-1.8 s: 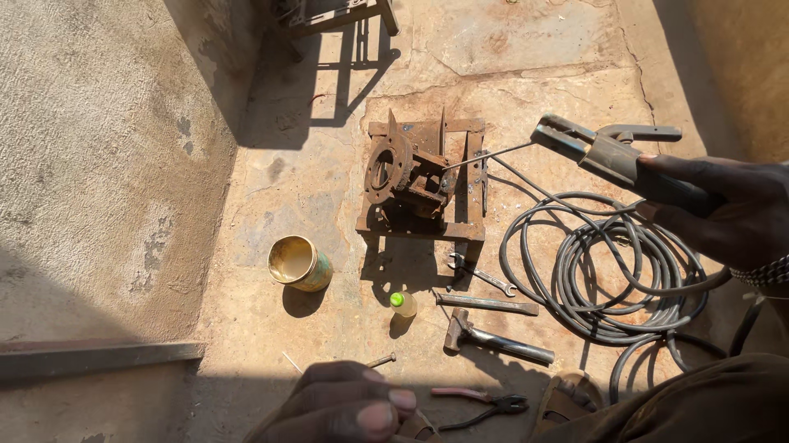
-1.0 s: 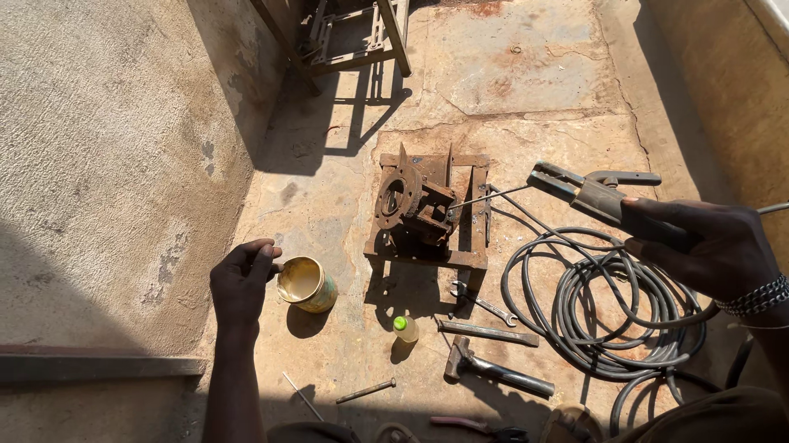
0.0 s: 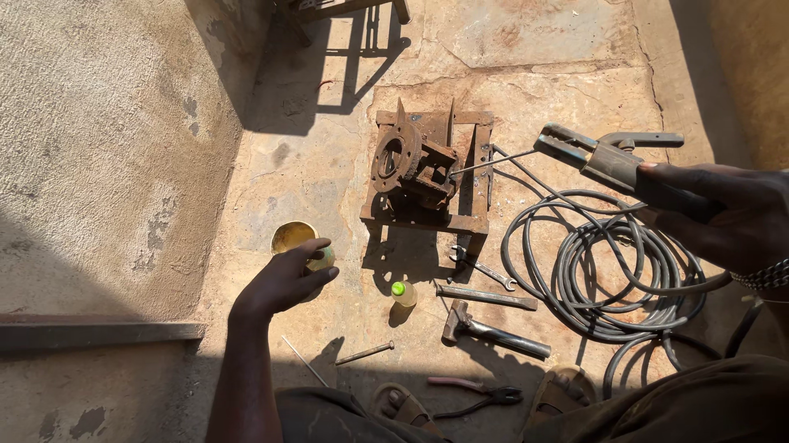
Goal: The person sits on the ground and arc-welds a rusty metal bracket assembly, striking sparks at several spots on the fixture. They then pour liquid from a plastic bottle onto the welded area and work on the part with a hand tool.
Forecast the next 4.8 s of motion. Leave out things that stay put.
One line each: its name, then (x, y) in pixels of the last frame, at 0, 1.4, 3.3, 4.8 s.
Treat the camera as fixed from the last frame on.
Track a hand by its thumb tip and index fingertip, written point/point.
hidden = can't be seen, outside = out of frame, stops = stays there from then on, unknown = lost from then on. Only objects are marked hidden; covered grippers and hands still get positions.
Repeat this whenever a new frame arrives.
welding electrode holder with rod: (619, 166) (780, 139) hidden hidden
pliers with one pink handle: (486, 395) (486, 395) (499, 382) (466, 247)
left hand: (336, 272)/(327, 244) (468, 353)/(466, 332) (453, 422)/(460, 395) (445, 295)/(434, 273)
right hand: (649, 218)/(645, 167) (765, 145)/(760, 149) (714, 171)/(708, 169) unknown

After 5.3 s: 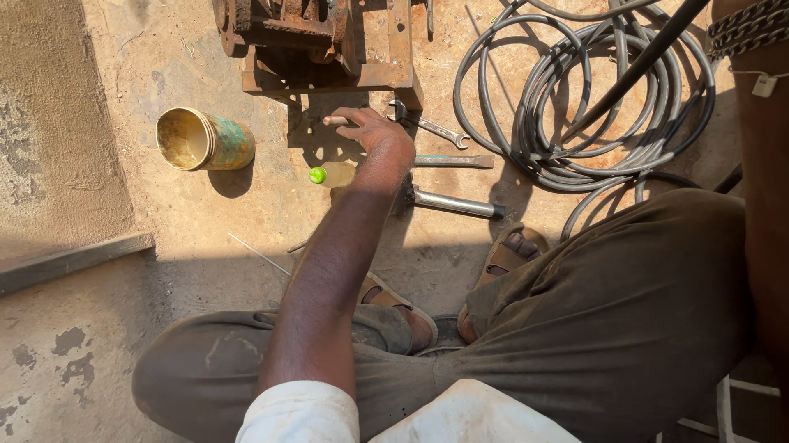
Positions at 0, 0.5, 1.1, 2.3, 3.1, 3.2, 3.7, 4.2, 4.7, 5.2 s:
pliers with one pink handle: (349, 121) (350, 142) (251, 62) (314, 37) (309, 31) (305, 30) (299, 27) (288, 30) (296, 23) (298, 22)
left hand: (386, 166)/(371, 130) (388, 157)/(380, 144) (301, 162)/(269, 82) (378, 84)/(350, 32) (384, 79)/(348, 24) (379, 75)/(345, 19) (367, 79)/(343, 27) (358, 79)/(334, 29) (352, 74)/(333, 21) (358, 73)/(338, 20)

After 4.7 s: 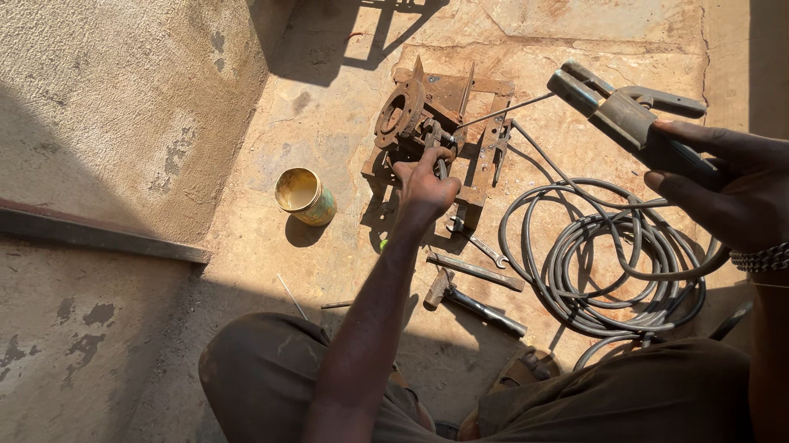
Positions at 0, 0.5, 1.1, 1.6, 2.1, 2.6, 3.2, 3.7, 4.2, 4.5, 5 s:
welding electrode holder with rod: (626, 123) (614, 123) (621, 121) (618, 122) (618, 123) (618, 123) (618, 118) (618, 119) (617, 121) (620, 120) (609, 129)
left hand: (448, 185)/(445, 153) (452, 186)/(449, 153) (465, 193)/(455, 160) stops
right hand: (656, 172)/(664, 128) (640, 178)/(649, 128) (646, 173)/(656, 122) (644, 176)/(653, 126) (644, 175)/(650, 125) (641, 175)/(653, 127) (640, 173)/(652, 124) (639, 172)/(650, 125) (639, 174)/(650, 126) (642, 174)/(650, 127) (638, 181)/(645, 133)

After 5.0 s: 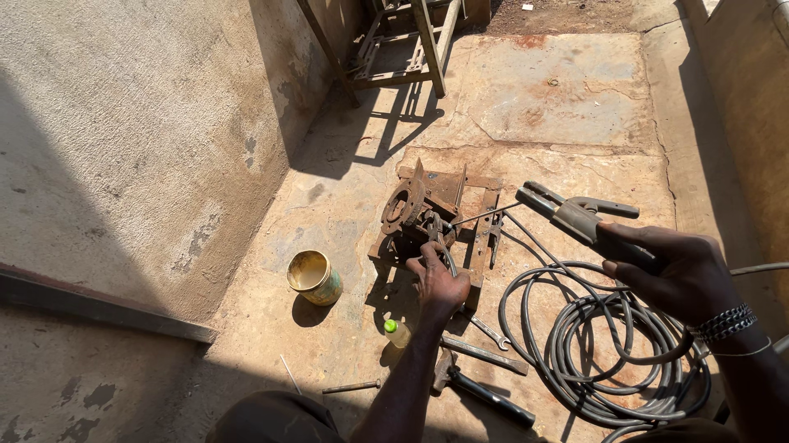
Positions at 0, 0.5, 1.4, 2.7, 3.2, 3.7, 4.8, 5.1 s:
welding electrode holder with rod: (579, 224) (585, 222) (587, 213) (564, 227) (603, 208) (591, 212) (586, 212) (575, 217)
right hand: (611, 269)/(609, 227) (615, 263)/(613, 224) (613, 260)/(616, 219) (596, 271)/(596, 231) (627, 255)/(633, 215) (613, 256)/(617, 217) (608, 254)/(614, 216) (602, 261)/(605, 219)

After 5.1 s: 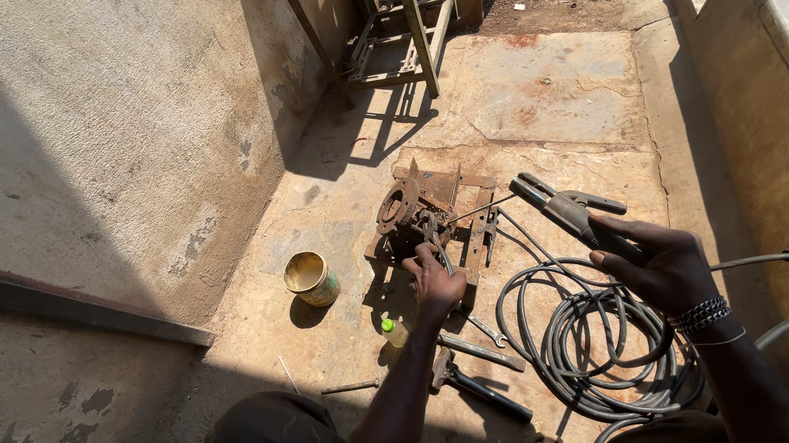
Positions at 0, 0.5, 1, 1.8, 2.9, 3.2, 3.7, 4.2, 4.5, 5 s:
welding electrode holder with rod: (570, 215) (589, 208) (602, 198) (589, 209) (587, 209) (591, 207) (592, 207) (587, 212) (574, 222) (590, 210)
right hand: (597, 259)/(599, 217) (606, 246)/(612, 211) (618, 238)/(627, 200) (612, 250)/(615, 212) (610, 250)/(613, 212) (613, 250)/(618, 211) (615, 250)/(620, 211) (612, 252)/(616, 213) (605, 263)/(608, 221) (615, 253)/(620, 214)

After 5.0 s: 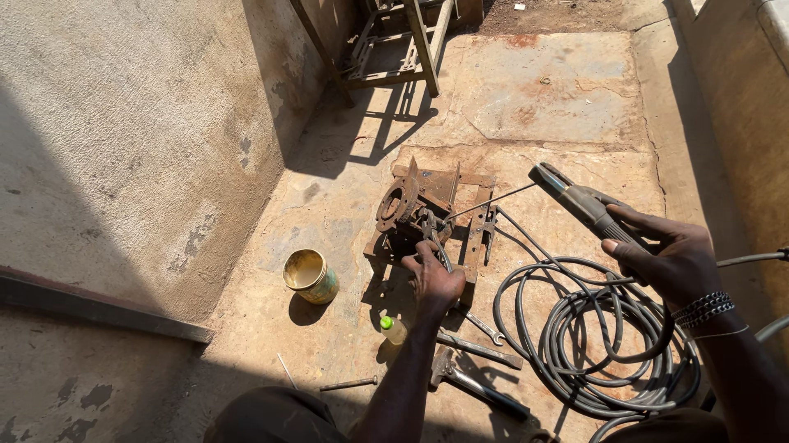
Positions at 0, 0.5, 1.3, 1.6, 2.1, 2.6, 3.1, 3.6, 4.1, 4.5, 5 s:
welding electrode holder with rod: (584, 206) (582, 206) (581, 207) (578, 208) (562, 222) (568, 215) (561, 220) (567, 220) (582, 213) (562, 217) (562, 217)
right hand: (608, 248)/(614, 209) (606, 248)/(611, 211) (604, 248)/(609, 211) (602, 248)/(607, 212) (593, 263)/(596, 221) (595, 256)/(599, 216) (583, 261)/(587, 221) (583, 262)/(584, 214) (596, 254)/(605, 212) (577, 259)/(580, 216) (578, 258)/(583, 216)

